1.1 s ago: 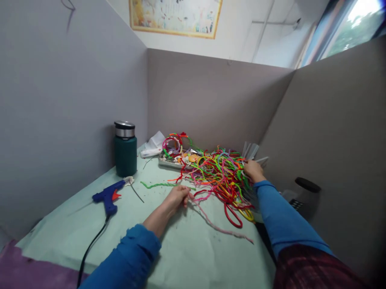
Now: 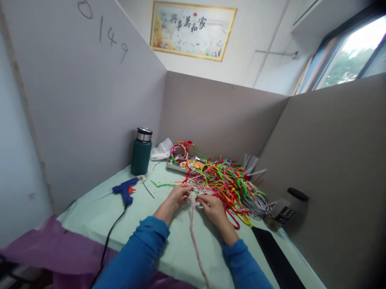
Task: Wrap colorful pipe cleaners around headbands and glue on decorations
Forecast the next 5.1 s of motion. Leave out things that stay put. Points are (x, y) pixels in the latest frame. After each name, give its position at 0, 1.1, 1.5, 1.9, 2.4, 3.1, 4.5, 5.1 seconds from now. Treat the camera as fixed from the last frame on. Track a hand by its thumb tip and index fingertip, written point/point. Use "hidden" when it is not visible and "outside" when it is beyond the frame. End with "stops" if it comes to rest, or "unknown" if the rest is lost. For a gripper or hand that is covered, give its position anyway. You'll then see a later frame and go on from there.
pale pink pipe cleaner: (194, 238) (178, 232) (217, 241) (212, 245) (212, 244) (213, 245) stops
thin white headband: hidden (192, 201) (192, 210) (190, 210) (191, 228) stops
left hand: (194, 186)/(192, 188) (198, 186)/(198, 177) (187, 179)/(191, 177) (189, 185)/(190, 185) (199, 192)/(199, 186) (198, 191)/(199, 188) (200, 192)/(200, 190) (203, 187)/(197, 194)

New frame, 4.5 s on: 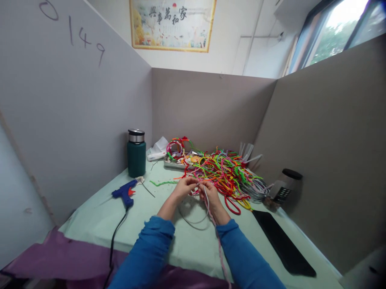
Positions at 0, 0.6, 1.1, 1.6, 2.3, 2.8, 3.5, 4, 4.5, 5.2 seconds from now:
pale pink pipe cleaner: (218, 234) (218, 234) (217, 234) (217, 232) (216, 229) (214, 219) (217, 222) stops
left hand: (199, 185)/(199, 183) (201, 180)/(196, 187) (200, 180)/(196, 184) (198, 180)/(198, 181) (194, 181)/(194, 185) (196, 185)/(194, 189) (200, 190)/(200, 192) (203, 192)/(201, 196) (203, 187)/(200, 186) (197, 184)/(196, 187)

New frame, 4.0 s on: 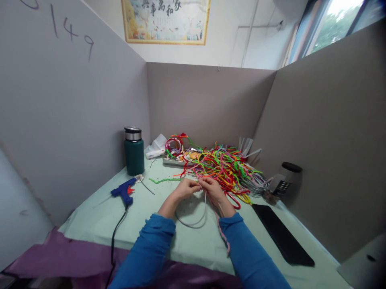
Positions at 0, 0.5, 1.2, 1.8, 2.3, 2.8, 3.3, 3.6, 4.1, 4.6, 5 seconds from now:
left hand: (203, 188)/(200, 192) (202, 184)/(200, 183) (197, 180)/(196, 183) (196, 184)/(195, 187) (199, 188)/(196, 192) (200, 185)/(197, 184) (201, 183)/(197, 185) (201, 184)/(198, 184) (201, 183)/(197, 183) (199, 182)/(197, 183) (197, 180)/(195, 181)

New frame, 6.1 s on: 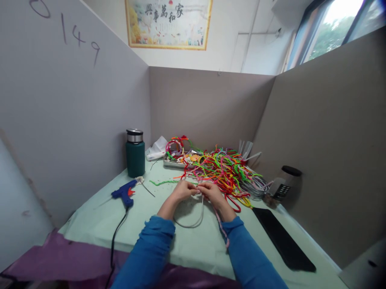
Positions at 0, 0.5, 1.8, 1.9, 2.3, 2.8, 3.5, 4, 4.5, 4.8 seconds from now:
pale pink pipe cleaner: (217, 216) (218, 215) (215, 213) (215, 212) (216, 209) (217, 210) (217, 206) (218, 208) (213, 205) (212, 200)
left hand: (200, 192)/(198, 194) (199, 186)/(198, 185) (196, 191)/(196, 194) (199, 193)/(198, 195) (203, 188)/(199, 188) (197, 183)/(195, 187) (202, 196)/(197, 200) (203, 188)/(201, 188) (197, 184)/(194, 189) (197, 188)/(194, 192)

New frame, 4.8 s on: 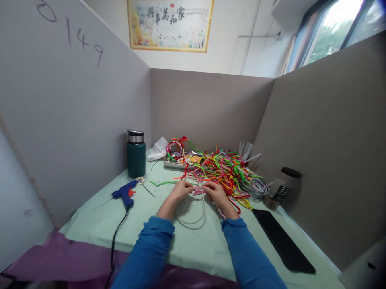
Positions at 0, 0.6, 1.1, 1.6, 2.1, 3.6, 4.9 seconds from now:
pale pink pipe cleaner: (212, 201) (209, 204) (208, 200) (208, 197) (208, 196) (202, 195) (202, 197)
thin white headband: (190, 223) (192, 233) (193, 225) (190, 224) (189, 225) (190, 223) (193, 231)
left hand: (197, 189)/(194, 192) (203, 198)/(200, 201) (201, 188)/(198, 189) (200, 188)/(195, 192) (198, 190)/(195, 194) (198, 188)/(196, 191) (205, 195)/(199, 195)

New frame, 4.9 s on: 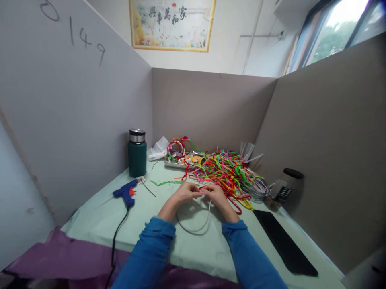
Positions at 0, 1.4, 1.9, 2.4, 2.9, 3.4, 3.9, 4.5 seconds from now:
pale pink pipe cleaner: (203, 197) (202, 199) (200, 190) (200, 192) (201, 202) (201, 196) (199, 189) (198, 191)
thin white headband: (194, 231) (195, 234) (195, 224) (192, 219) (191, 237) (193, 232) (196, 224) (193, 219)
left hand: (206, 195)/(200, 195) (205, 197)/(201, 199) (203, 187)/(198, 190) unknown

